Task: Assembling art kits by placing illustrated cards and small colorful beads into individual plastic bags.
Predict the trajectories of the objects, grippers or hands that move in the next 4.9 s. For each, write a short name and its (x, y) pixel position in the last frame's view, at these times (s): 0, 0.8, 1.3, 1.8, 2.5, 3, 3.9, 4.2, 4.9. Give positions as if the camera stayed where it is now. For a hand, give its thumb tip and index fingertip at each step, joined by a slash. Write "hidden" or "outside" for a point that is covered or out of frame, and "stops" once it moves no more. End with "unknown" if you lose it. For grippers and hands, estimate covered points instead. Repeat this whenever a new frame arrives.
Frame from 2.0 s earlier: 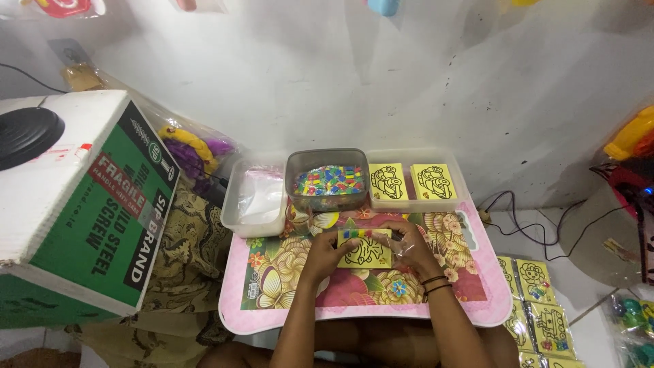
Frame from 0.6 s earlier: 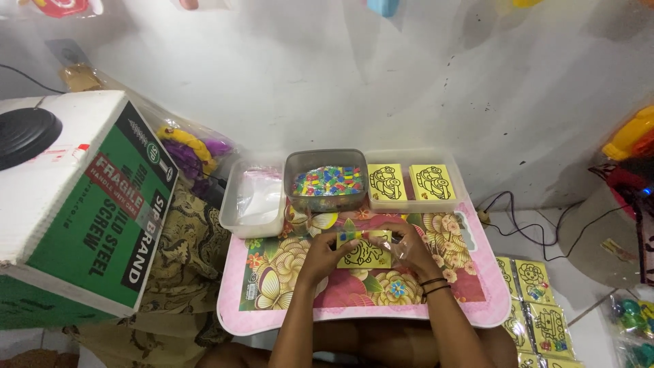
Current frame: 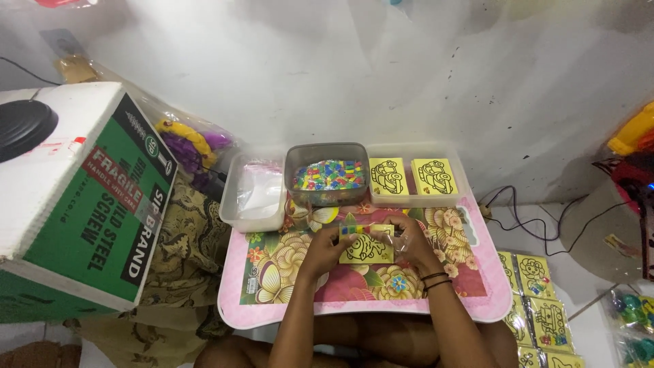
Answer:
yellow fish picture card: (366, 246) (355, 244) (347, 241) (344, 243) (359, 234) (357, 233) (356, 232) (354, 228) (360, 239)
small packet of colorful beads: (355, 230) hidden hidden hidden (345, 221) (343, 221) (339, 220) (338, 216) (347, 226)
clear plastic bag: (394, 240) hidden hidden hidden (391, 228) (393, 225) (393, 229) (392, 229) (392, 240)
thin wooden stick: hidden hidden hidden hidden (360, 187) (422, 215) (408, 220) (402, 219) (369, 235)
left hand: (351, 236)/(356, 238) (339, 229)/(345, 228) (340, 229)/(343, 216) (342, 226)/(333, 247) (343, 230)/(347, 233) (339, 227)/(344, 233) (337, 224)/(342, 234) (338, 220)/(343, 231) (345, 230)/(346, 238)
right hand: (372, 234)/(380, 236) (322, 221)/(308, 208) (310, 221)/(304, 217) (305, 219)/(303, 217) (369, 179)/(365, 181) (421, 214)/(422, 215) (409, 226)/(406, 220) (414, 230)/(412, 222) (376, 241)/(370, 234)

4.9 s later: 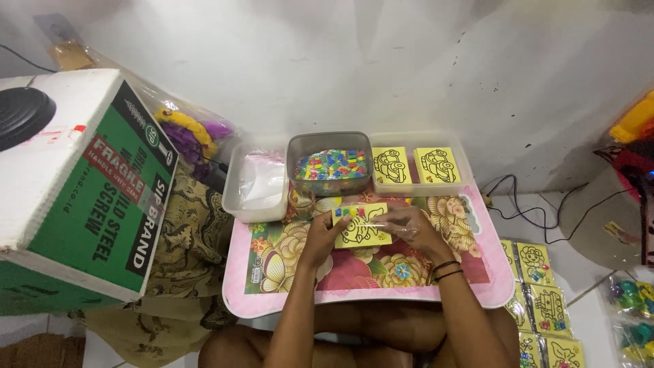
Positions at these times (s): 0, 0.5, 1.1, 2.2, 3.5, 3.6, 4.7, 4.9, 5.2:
small packet of colorful beads: (349, 213) (350, 213) (350, 212) (348, 205) (363, 229) (362, 229) (368, 239) (368, 240) (369, 245)
clear plastic bag: (394, 226) (395, 227) (392, 227) (377, 212) (359, 214) (359, 214) (365, 220) (366, 223) (367, 230)
left hand: (348, 217)/(349, 225) (349, 216)/(353, 222) (353, 222)/(354, 220) (348, 214)/(351, 211) (348, 215)/(340, 206) (347, 215)/(340, 206) (349, 218)/(348, 210) (351, 220)/(348, 211) (347, 215)/(350, 216)
right hand: (379, 227)/(373, 221) (374, 229)/(371, 226) (373, 231)/(370, 224) (380, 228)/(399, 189) (381, 231)/(387, 188) (380, 231)/(386, 189) (385, 221)/(393, 188) (386, 214)/(394, 183) (386, 221)/(391, 188)

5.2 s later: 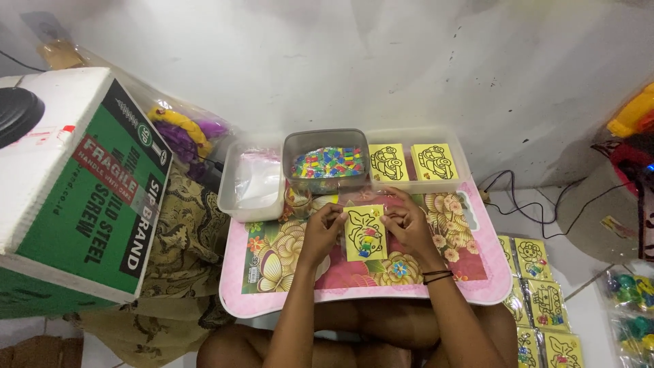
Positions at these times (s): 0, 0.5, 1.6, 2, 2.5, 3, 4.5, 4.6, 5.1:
yellow fish picture card: (365, 233) (364, 233) (363, 236) (365, 236) (370, 233) (370, 229) (383, 215) (385, 219) (470, 256)
small packet of colorful beads: (367, 243) (366, 244) (364, 245) (366, 247) (370, 242) (371, 240) (382, 221) (383, 227) (446, 261)
clear plastic bag: (365, 228) (364, 230) (363, 234) (365, 234) (370, 231) (370, 228) (383, 213) (385, 217) (469, 253)
left hand: (344, 213)/(347, 215) (344, 214)/(340, 202) (344, 212)/(348, 204) (342, 211)/(346, 208) (345, 213)/(347, 207) (349, 217)/(345, 203) (342, 216)/(344, 207) stops
right hand: (383, 219)/(388, 186) (382, 220)/(381, 196) (381, 216)/(380, 198) (381, 214)/(380, 206) (386, 211)/(383, 206) (389, 208)/(387, 194) (400, 199)/(410, 181) (399, 203)/(407, 188) (465, 239)/(473, 221)

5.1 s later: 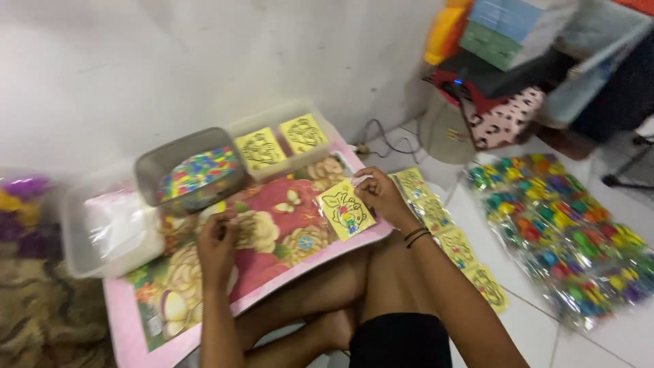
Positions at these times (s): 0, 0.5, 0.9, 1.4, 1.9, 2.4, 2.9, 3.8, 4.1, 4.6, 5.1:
yellow fish picture card: (345, 210) (471, 213) (466, 289) (455, 288) (445, 285) (462, 301) (462, 301) hidden hidden hidden hidden
small packet of colorful beads: (350, 220) (461, 229) (458, 308) hidden hidden hidden hidden hidden hidden hidden hidden
clear plastic bag: (344, 208) (472, 211) (465, 287) (454, 286) (446, 283) (461, 299) (461, 299) hidden hidden hidden hidden
clear plastic bag: hidden hidden hidden hidden hidden hidden hidden (93, 237) (93, 237) (99, 221) (100, 218)
left hand: (236, 225)/(237, 218) (238, 220)/(236, 215) (238, 220)/(236, 214) (240, 218)/(238, 212) (240, 218)/(238, 212) (240, 219)/(239, 214) (237, 225)/(239, 221) (197, 235)/(201, 228) (97, 214)/(95, 210) (126, 239)/(124, 226) (129, 238)/(118, 235)
right hand: (357, 194)/(357, 176) (484, 209)/(487, 194) (469, 282)/(464, 278) (440, 292)/(450, 273) (430, 299)/(440, 275) (441, 293)/(449, 269) (294, 219)/(297, 211) (270, 195)/(281, 205) (271, 192)/(281, 204) (270, 188)/(281, 202) (271, 185)/(282, 201)

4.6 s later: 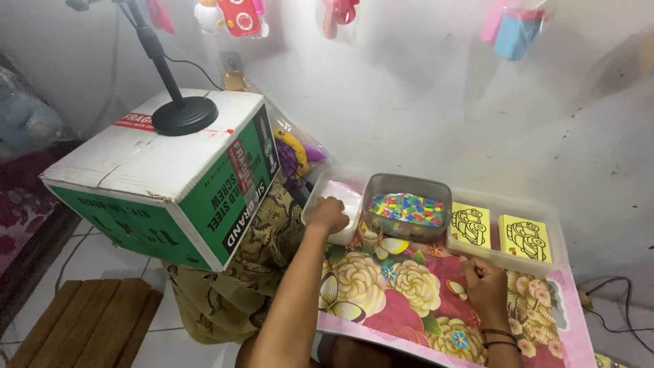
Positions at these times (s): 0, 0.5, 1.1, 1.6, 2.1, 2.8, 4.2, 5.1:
clear plastic bag: (342, 198) (344, 197) (382, 191) (463, 268) (452, 266) (446, 265) (446, 263) (434, 259)
left hand: (340, 218)/(342, 209) (341, 219)/(335, 212) (367, 189)/(375, 182) (441, 271)/(445, 266) (433, 269)/(430, 261) (426, 259)/(420, 266) (424, 252)/(412, 273) (408, 245)/(413, 264)
right hand: (464, 261)/(465, 279) (465, 259)/(465, 279) (470, 259)/(466, 275) (486, 258)/(468, 279) (471, 267)/(465, 265) (470, 264)/(467, 264) (470, 267)/(464, 282) (493, 256)/(476, 272)

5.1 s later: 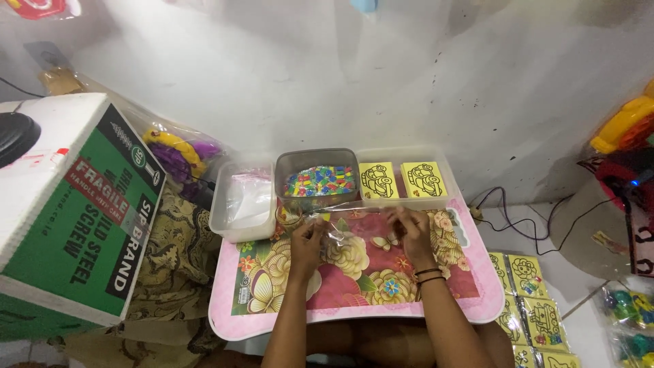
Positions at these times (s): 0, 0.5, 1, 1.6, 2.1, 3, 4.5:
yellow car picture card: (423, 180) (423, 180) (416, 172) (423, 172) (422, 184) (397, 234) (405, 238)
left hand: (322, 218)/(331, 234) (321, 220)/(330, 229) (319, 220)/(331, 228) (319, 220)/(330, 234) (321, 219)/(328, 233) (321, 218)/(332, 228) (334, 224)/(338, 228)
right hand: (398, 204)/(388, 224) (412, 181)/(414, 186) (410, 185)/(418, 183) (405, 188)/(412, 187) (437, 185)/(431, 185) (413, 226)/(423, 205) (420, 228)/(425, 207)

